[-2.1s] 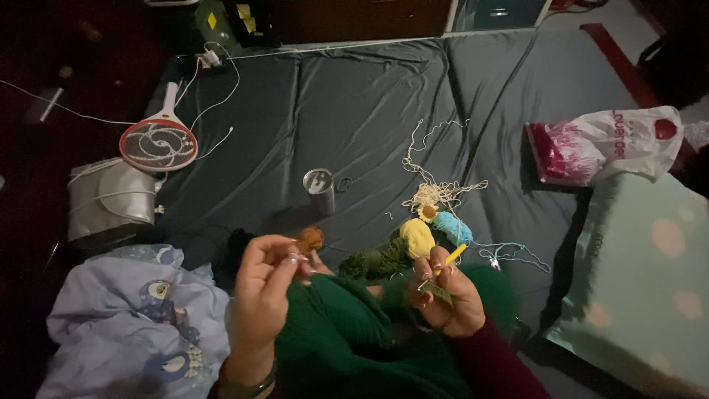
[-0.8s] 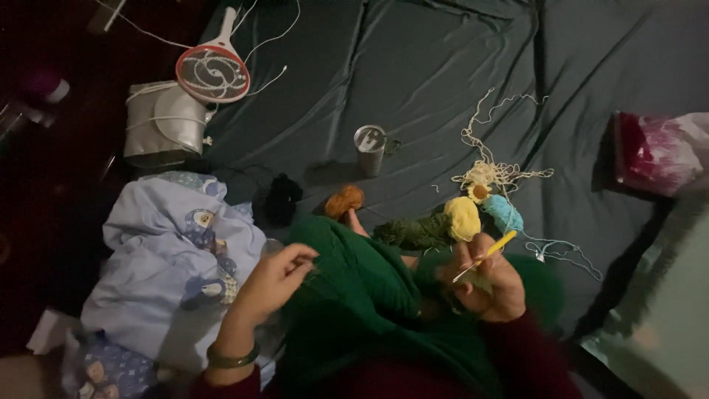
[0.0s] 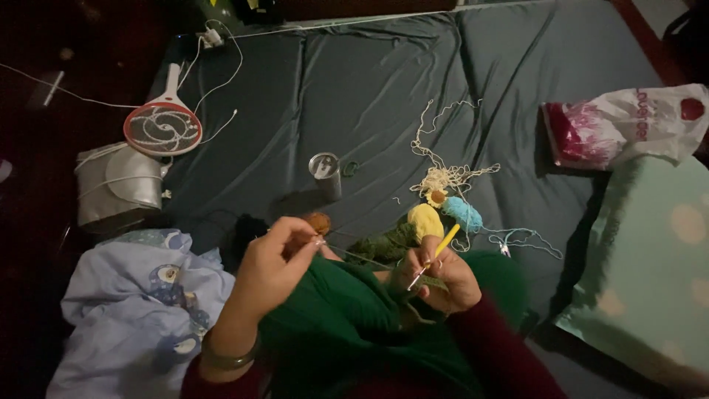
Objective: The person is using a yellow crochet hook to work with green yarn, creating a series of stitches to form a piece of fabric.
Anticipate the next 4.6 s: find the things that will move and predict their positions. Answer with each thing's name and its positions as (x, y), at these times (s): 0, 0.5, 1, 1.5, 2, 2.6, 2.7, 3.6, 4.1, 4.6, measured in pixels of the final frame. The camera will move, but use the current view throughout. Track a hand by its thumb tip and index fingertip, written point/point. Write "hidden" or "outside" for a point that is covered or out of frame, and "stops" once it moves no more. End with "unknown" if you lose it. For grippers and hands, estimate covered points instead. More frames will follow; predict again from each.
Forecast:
yellow crochet hook: (438, 252) (439, 257) (423, 259) (431, 257) (440, 278) (440, 295) (441, 290) (447, 281) (449, 280) (441, 268)
green crocheted strip: (430, 283) (433, 289) (417, 293) (418, 290) (400, 292) (397, 294) (398, 296) (405, 298) (410, 298) (407, 285)
left hand: (316, 245)/(314, 239) (288, 257)/(288, 245) (365, 273)/(383, 253) (370, 285)/(382, 284) (388, 294)/(394, 275) (383, 295)/(390, 264) (383, 300)/(392, 267) (380, 294)/(388, 274) (355, 275)/(374, 264) (368, 268)/(372, 258)
right hand: (433, 265)/(430, 264) (435, 271)/(431, 272) (417, 276)/(414, 276) (414, 274)/(413, 274) (416, 290)/(415, 289) (410, 297)/(404, 296) (416, 294)/(409, 297) (428, 291)/(427, 290) (431, 289)/(429, 288) (426, 272)/(423, 271)

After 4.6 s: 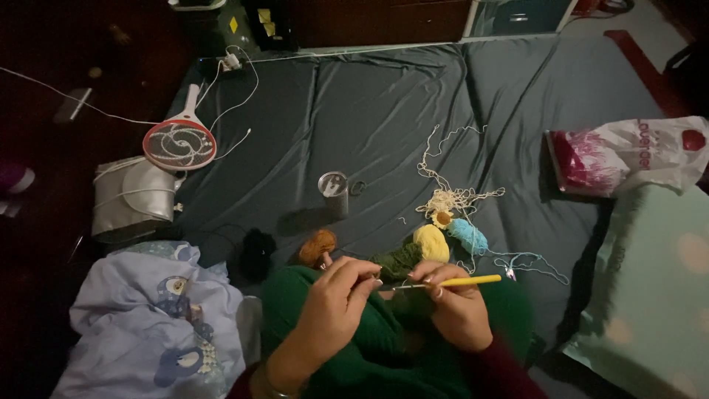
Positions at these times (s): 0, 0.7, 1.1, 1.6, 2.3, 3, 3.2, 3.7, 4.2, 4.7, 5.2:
yellow crochet hook: (446, 283) (448, 288) (451, 289) (453, 289) (465, 291) (464, 297) (462, 302) (459, 308) (458, 293) (456, 292) (468, 295)
green crocheted strip: (413, 299) (413, 304) (413, 302) (414, 298) (429, 297) (424, 305) (423, 305) (419, 310) (420, 310) (420, 319) (421, 332)
left hand: (375, 281)/(379, 271) (387, 282)/(388, 288) (386, 278)/(385, 286) (395, 271)/(403, 276) (412, 281)/(411, 276) (402, 301)/(395, 300) (397, 298)/(409, 297) (412, 307)/(415, 296) (406, 309)/(399, 322) (399, 306)/(403, 309) (401, 313)/(404, 322)
right hand: (431, 287)/(429, 286) (430, 296)/(425, 297) (430, 296)/(427, 294) (433, 290)/(429, 289) (443, 290)/(443, 285) (444, 302)/(443, 298) (442, 302)/(435, 300) (442, 308)/(428, 302) (444, 301)/(437, 295) (444, 298)/(437, 296) (450, 307)/(445, 308)

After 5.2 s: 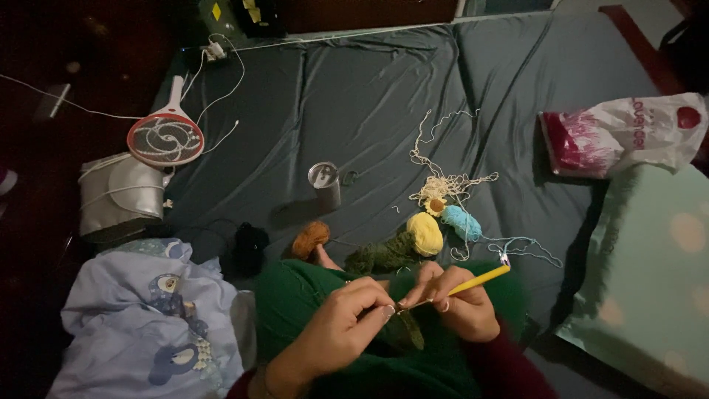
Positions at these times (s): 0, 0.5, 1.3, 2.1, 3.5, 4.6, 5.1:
yellow crochet hook: (459, 288) (463, 300) (450, 349) (474, 329) (476, 301) (465, 297) (470, 304)
green crocheted strip: (411, 327) (408, 317) (421, 318) (422, 311) (429, 315) (432, 315) (427, 304)
left hand: (391, 308)/(395, 316) (391, 298)/(392, 304) (416, 313)/(412, 295) (409, 306)/(409, 294) (412, 302)/(412, 297) (397, 296)/(406, 273) (411, 298)/(410, 263)
right hand: (441, 301)/(435, 302) (457, 315)/(429, 301) (430, 336)/(431, 328) (467, 338)/(439, 318) (453, 304)/(449, 301) (447, 302)/(439, 297) (443, 303)/(440, 300)

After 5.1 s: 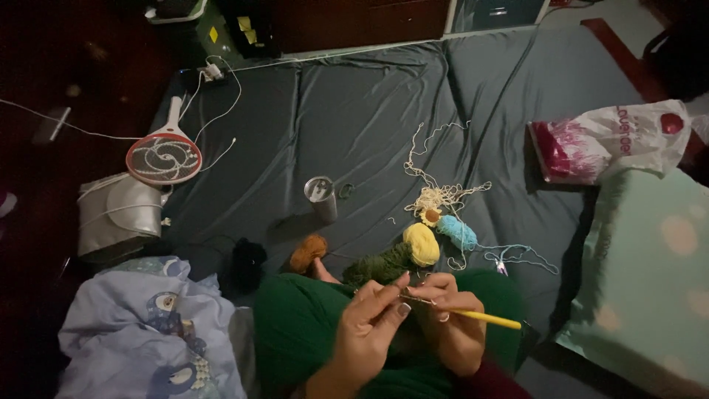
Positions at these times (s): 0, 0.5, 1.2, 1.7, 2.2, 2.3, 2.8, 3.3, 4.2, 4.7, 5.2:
yellow crochet hook: (462, 311) (458, 347) (466, 305) (463, 304) (465, 306) (468, 309) (476, 322) (474, 302) (478, 316) (481, 320) (479, 309)
green crocheted strip: (421, 314) (420, 318) (435, 323) (426, 320) (422, 330) (420, 334) (415, 354) (419, 349) (400, 357) (392, 352) (399, 351)
left hand: (405, 308)/(404, 273) (417, 311)/(410, 277) (418, 308)/(401, 270) (406, 307)/(393, 270) (402, 310)/(397, 275) (402, 311)/(399, 277) (400, 322)/(406, 290) (405, 323)/(414, 291) (416, 328)/(427, 291) (412, 327)/(436, 304) (420, 325)/(433, 297)
right hand: (437, 312)/(433, 309) (433, 329)/(428, 319) (450, 313)/(448, 304) (448, 309)/(444, 302) (449, 312)/(446, 306) (453, 313)/(446, 311) (484, 326)/(449, 336) (459, 307)/(453, 305) (458, 318)/(452, 319) (465, 325)/(453, 329) (457, 317)/(453, 315)

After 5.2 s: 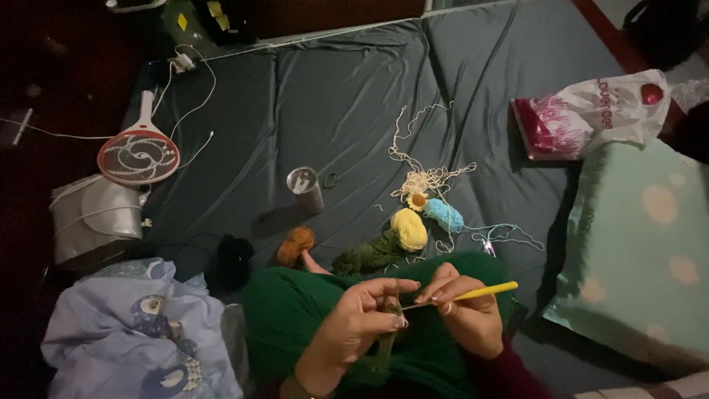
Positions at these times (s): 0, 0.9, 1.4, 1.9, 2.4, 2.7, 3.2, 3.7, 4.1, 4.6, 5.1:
yellow crochet hook: (463, 296) (455, 284) (432, 281) (434, 274) (437, 280) (436, 277) (429, 269) (431, 269) (435, 262) (428, 259) (429, 257)
green crocheted strip: (385, 342) (382, 341) (395, 289) (399, 300) (399, 305) (404, 313) (412, 303) (417, 305) (421, 295) (418, 295) (412, 293)
left hand: (406, 315)/(419, 285) (407, 317)/(421, 292) (398, 287)/(383, 258) (386, 309)/(395, 267) (384, 312)/(389, 275) (381, 311)/(388, 269) (391, 308)/(390, 261) (372, 286)/(382, 257) (351, 322)/(349, 328) (357, 287)/(370, 272) (387, 292)/(384, 291)
right hand: (441, 306)/(438, 304) (444, 288)/(437, 292) (423, 281)/(414, 280) (430, 280)/(422, 285) (432, 288)/(423, 294) (433, 286)/(425, 293) (432, 270)/(424, 275) (432, 273)/(425, 278) (436, 263)/(428, 268) (431, 260)/(422, 266) (426, 261)/(419, 264)

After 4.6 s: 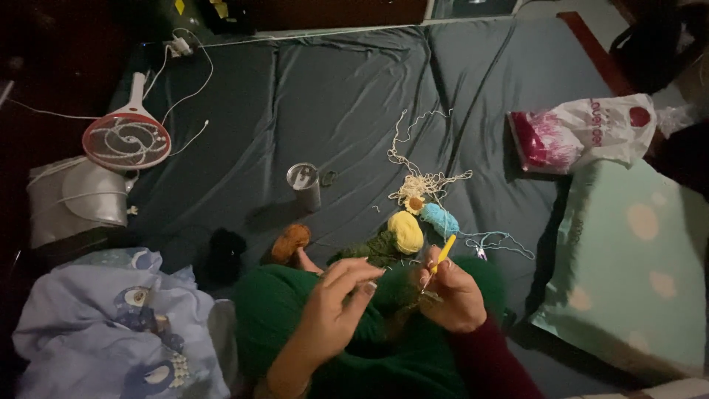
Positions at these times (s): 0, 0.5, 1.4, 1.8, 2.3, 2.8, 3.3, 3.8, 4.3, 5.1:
left hand: (371, 285)/(382, 271) (401, 291)/(397, 291) (382, 292)/(380, 291) (397, 295)/(397, 277) (377, 295)/(393, 296) (396, 295)/(391, 296) (389, 300)/(384, 306) (390, 299)/(382, 305) (408, 319)/(394, 317) (420, 335)/(409, 315)

